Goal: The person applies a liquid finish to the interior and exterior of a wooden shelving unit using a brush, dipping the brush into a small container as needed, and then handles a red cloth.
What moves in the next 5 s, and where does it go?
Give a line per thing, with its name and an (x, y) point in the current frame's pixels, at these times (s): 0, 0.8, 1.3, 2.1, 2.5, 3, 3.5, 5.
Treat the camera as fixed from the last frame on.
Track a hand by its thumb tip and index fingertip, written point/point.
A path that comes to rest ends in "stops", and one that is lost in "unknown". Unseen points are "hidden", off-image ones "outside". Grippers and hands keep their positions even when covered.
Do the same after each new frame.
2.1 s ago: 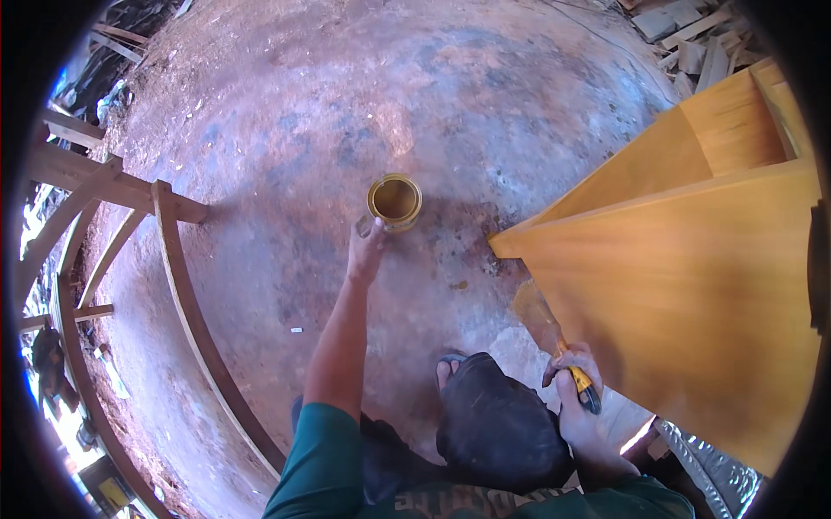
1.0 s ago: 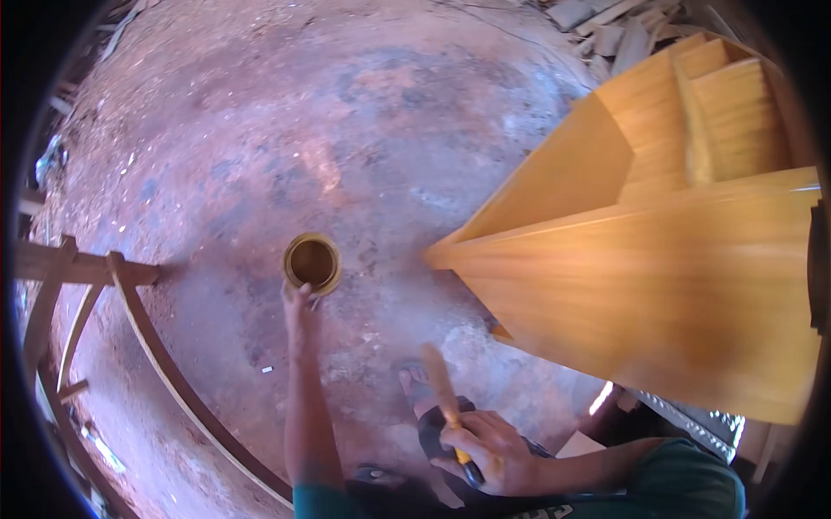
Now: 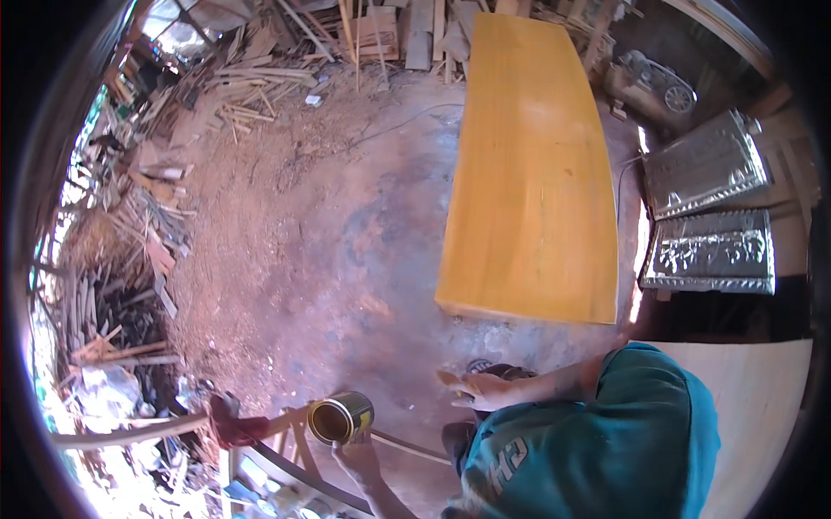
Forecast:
open tin of wood finish: (339, 418) (244, 279) (262, 188) (338, 80) (367, 38) (406, 9) outside (608, 38)
yellow-handled paintbrush: (461, 387) (563, 192) (552, 186) (551, 364) (519, 110) (493, 3) outside (577, 16)
left hand: (333, 443)/(338, 422) (224, 298)/(246, 278) (235, 192)/(259, 188) (316, 75)/(333, 81) (349, 34)/(362, 41) (393, 2)/(403, 10) outside (610, 29)/(612, 45)
right hand: (458, 407)/(448, 390) (570, 193)/(568, 204) (553, 172)/(560, 184) (572, 359)/(565, 362) (524, 101)/(527, 113) outside/(497, 5) outside (573, 14)/(575, 15)

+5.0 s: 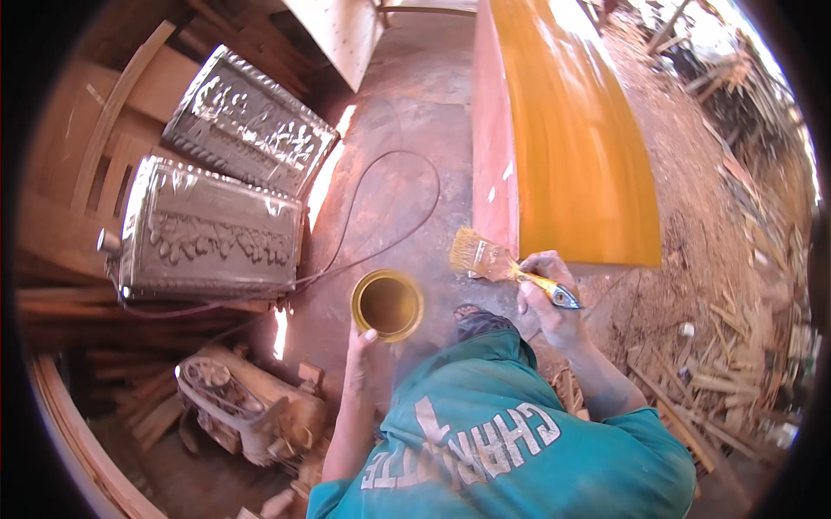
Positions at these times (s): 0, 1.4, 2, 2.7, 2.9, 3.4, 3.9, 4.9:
open tin of wood finish: (387, 305) (515, 347) (513, 343) (467, 309) (453, 295) (426, 295) (429, 286) (421, 285)
yellow-handled paintbrush: (514, 270) (541, 375) (573, 351) (555, 307) (550, 279) (490, 294) (506, 296) (503, 283)
left hand: (373, 331)/(377, 298) (503, 370)/(484, 328) (508, 357)/(486, 323) (459, 320)/(450, 298) (442, 308)/(438, 289) (417, 305)/(418, 294) (418, 297)/(419, 286) (414, 293)/(413, 282)
right hand: (522, 285)/(522, 269) (537, 378)/(539, 371) (586, 347)/(581, 344) (554, 327)/(554, 317) (537, 296)/(534, 293) (496, 303)/(492, 299) (509, 299)/(507, 296) (509, 282)/(513, 284)

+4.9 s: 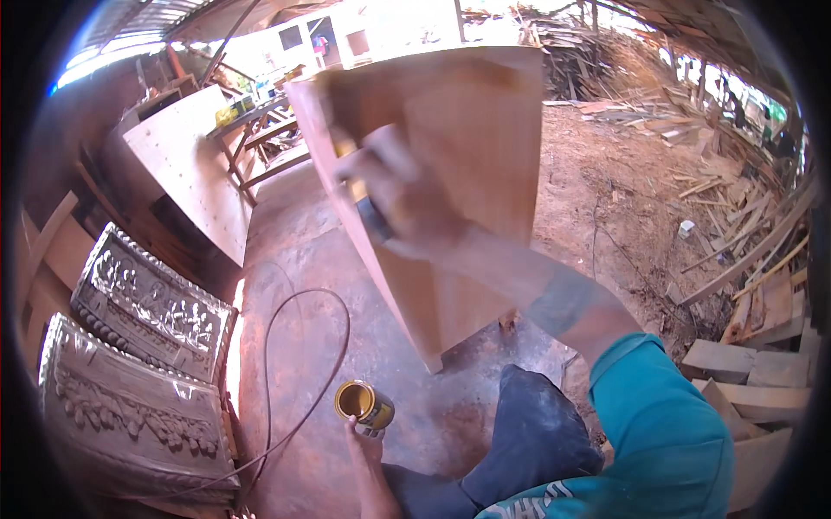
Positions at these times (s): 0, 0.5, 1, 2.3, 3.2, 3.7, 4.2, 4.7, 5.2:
yellow-handled paintbrush: (356, 184) (440, 137) (530, 95) (455, 262) (457, 371) (457, 372) (455, 371) (448, 377) (464, 366)
left hand: (354, 417)/(357, 412) (355, 421)/(357, 414) (373, 431)/(346, 418) (358, 424)/(364, 415) (353, 425)/(360, 417) (353, 427)/(360, 418) (356, 429)/(361, 420) (357, 430)/(361, 418) (362, 433)/(365, 421)
right hand: (366, 179)/(368, 167) (457, 155)/(461, 147) (513, 107)/(517, 103) (464, 295)/(459, 290) (468, 376)/(459, 372) (470, 374)/(460, 372) (468, 373)/(457, 374) (461, 379)/(454, 381) (472, 373)/(463, 372)

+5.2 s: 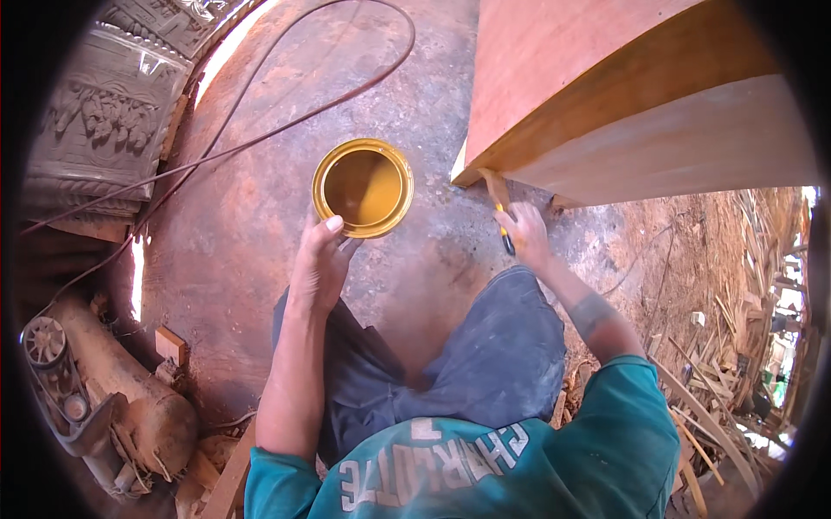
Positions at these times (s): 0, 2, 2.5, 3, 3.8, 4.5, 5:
open tin of wood finish: (362, 188) (400, 186) (439, 205) (439, 203) (413, 186) (403, 201) (508, 210)
yellow-handled paintbrush: (500, 210) (631, 220) (680, 225) (647, 241) hidden (656, 214) (629, 244)
left hand: (332, 216)/(345, 192) (361, 193)/(383, 177) (408, 212)/(420, 195) (405, 206)/(420, 191) (376, 192)/(393, 180) (378, 208)/(385, 193) (488, 223)/(469, 186)
right hand: (501, 225)/(494, 216) (638, 227)/(634, 217) (692, 221)/(684, 209) (672, 238)/(665, 226) unknown

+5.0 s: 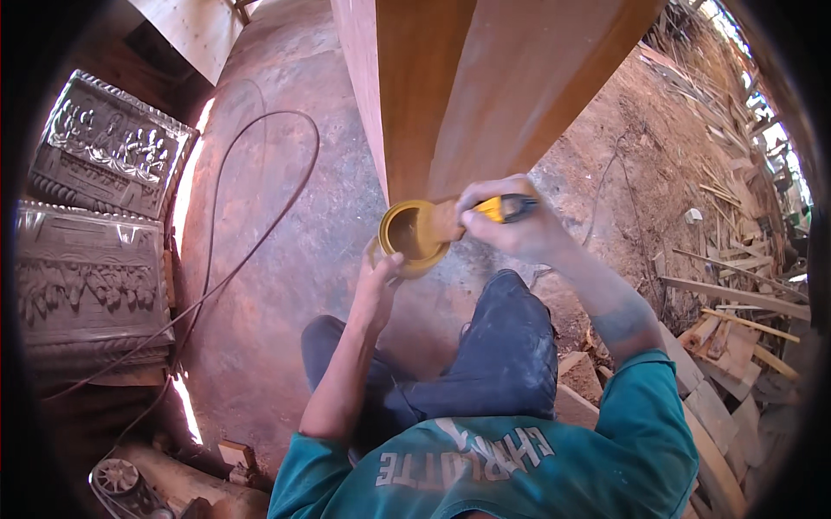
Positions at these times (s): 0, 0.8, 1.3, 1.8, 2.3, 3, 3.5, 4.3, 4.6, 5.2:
open tin of wood finish: (414, 237) (422, 231) (370, 267) (357, 270) (336, 286) (336, 282) (338, 271) (331, 286) (335, 277) (336, 277)
yellow-handled paintbrush: (473, 214) (535, 199) (527, 203) (678, 6) (523, 185) (515, 207) hidden (489, 193) outside (532, 91)
left hand: (396, 255)/(384, 235) (405, 249)/(393, 229) (349, 285)/(351, 264) (337, 292)/(339, 270) (321, 308)/(318, 283) (313, 306)/(321, 285) (315, 295)/(322, 272) (307, 312)/(319, 292) (314, 303)/(326, 284) (316, 303)/(324, 283)
right hand: (467, 215)/(465, 213) (553, 182)/(544, 185) (525, 184)/(519, 177) (685, 23)/(661, 5) (533, 174)/(526, 176) (517, 199)/(513, 195) unknown

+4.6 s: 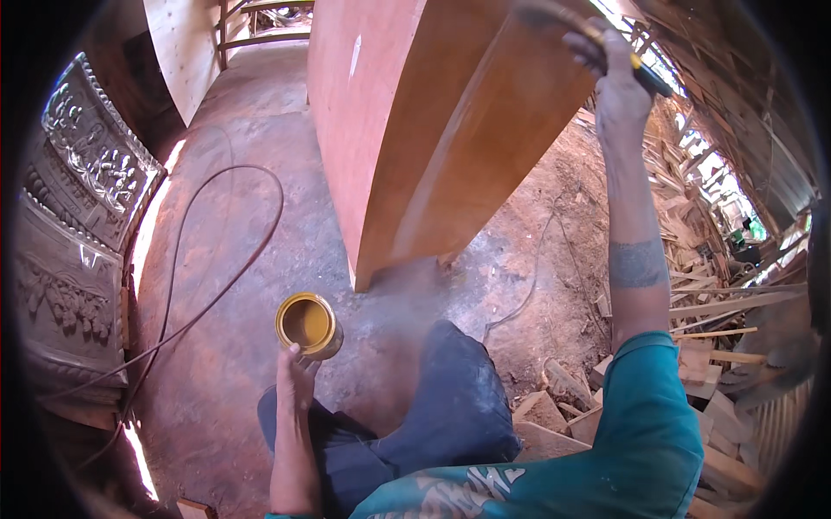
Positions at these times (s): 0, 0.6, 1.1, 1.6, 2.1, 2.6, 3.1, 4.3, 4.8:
open tin of wood finish: (309, 326) (309, 326) (308, 330) (307, 331) (308, 329) (313, 321) (319, 317) (332, 314) (338, 310)
yellow-handled paintbrush: (600, 42) (497, 158) (441, 242) (436, 253) (490, 175) (477, 249) (524, 222) (464, 276) (458, 278)
left hand: (291, 348)/(298, 334) (292, 349)/(295, 333) (292, 348)/(297, 334) (292, 351)/(296, 338) (290, 350)/(298, 336) (292, 334)/(302, 325) (300, 329)/(309, 321) (312, 319)/(321, 310) (322, 317)/(323, 305)
right hand: (603, 42)/(588, 31) (497, 156)/(486, 148) (436, 245)/(443, 230) (428, 269)/(432, 249) (490, 178)/(484, 168) (473, 255)/(479, 238) (515, 230)/(516, 222) (458, 271)/(455, 267) (463, 274)/(461, 269)

